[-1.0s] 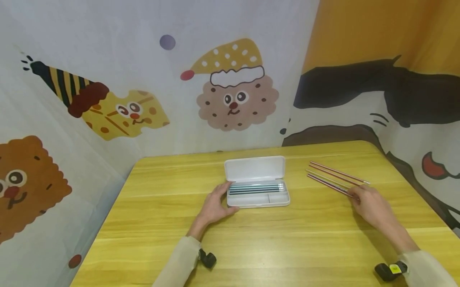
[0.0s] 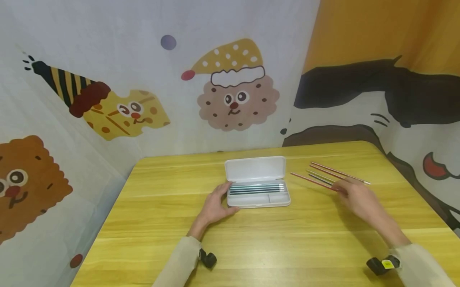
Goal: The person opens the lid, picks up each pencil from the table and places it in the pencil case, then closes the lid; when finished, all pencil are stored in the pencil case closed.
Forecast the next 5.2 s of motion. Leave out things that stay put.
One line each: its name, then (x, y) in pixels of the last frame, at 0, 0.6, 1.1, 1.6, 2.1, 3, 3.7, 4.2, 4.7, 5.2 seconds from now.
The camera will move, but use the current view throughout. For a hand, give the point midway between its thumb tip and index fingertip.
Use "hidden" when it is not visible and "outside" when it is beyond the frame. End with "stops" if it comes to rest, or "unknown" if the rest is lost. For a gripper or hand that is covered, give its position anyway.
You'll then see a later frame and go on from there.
red pencil: (318, 184) (294, 183) (273, 186) (259, 190) stops
dark blue patterned pencil: (336, 187) (336, 187) (336, 187) (336, 187) (336, 187) (336, 187) (338, 188) (338, 187) (335, 185) (323, 185)
right hand: (338, 192) (314, 189) (292, 188) (279, 190) (273, 192) (332, 188) (356, 195) (353, 197) (354, 195) (344, 193)

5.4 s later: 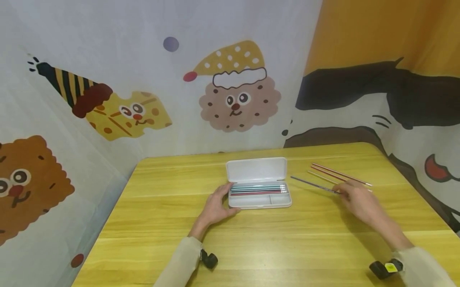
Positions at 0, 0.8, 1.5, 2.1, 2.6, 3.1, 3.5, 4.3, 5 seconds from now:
dark blue patterned pencil: (318, 187) (283, 186) (262, 188) stops
right hand: (340, 194) (304, 190) (286, 188) (277, 190) (277, 191) (315, 184) (351, 187) (353, 191) (353, 192)

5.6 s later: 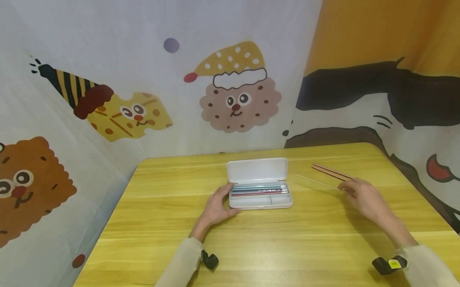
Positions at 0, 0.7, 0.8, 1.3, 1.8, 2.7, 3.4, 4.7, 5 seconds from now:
yellow pencil: (323, 184) (300, 187) (295, 186) (270, 187) (260, 189) stops
right hand: (345, 191) (321, 191) (317, 191) (296, 188) (284, 188) (274, 189) (325, 180) (359, 187) (360, 187)

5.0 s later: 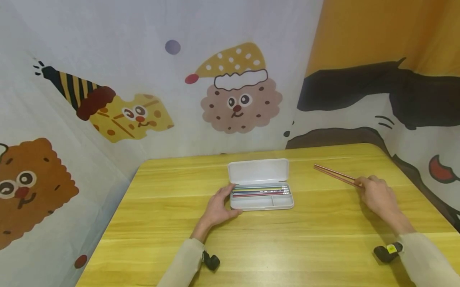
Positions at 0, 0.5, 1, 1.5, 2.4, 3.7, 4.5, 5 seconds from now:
red pencil: (343, 179) (341, 181) (328, 180) (313, 182) (275, 185) (261, 188) stops
right hand: (361, 188) (360, 189) (348, 189) (334, 190) (296, 187) (279, 187) (280, 187) (327, 177)

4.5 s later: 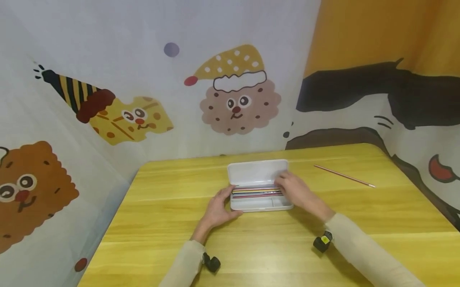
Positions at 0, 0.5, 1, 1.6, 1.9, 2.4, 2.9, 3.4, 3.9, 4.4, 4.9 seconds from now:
red and black striped pencil: (344, 176) (344, 176) (344, 176) (343, 177) (343, 177) (340, 177) (333, 180) (321, 183) (305, 185) (286, 186) (270, 187)
right hand: (280, 187) (327, 177) (360, 180) (360, 182) (361, 183) (358, 183) (356, 186) (344, 190) (328, 191) (309, 190) (294, 190)

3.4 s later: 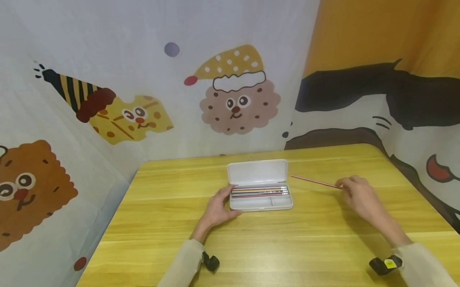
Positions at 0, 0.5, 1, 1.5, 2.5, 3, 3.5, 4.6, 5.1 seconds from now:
red and black striped pencil: (320, 183) (304, 185) (285, 186) (269, 187) (260, 192) stops
right hand: (342, 189) (327, 190) (308, 189) (293, 190) (278, 191) (277, 193) (284, 188) (289, 158) (286, 159)

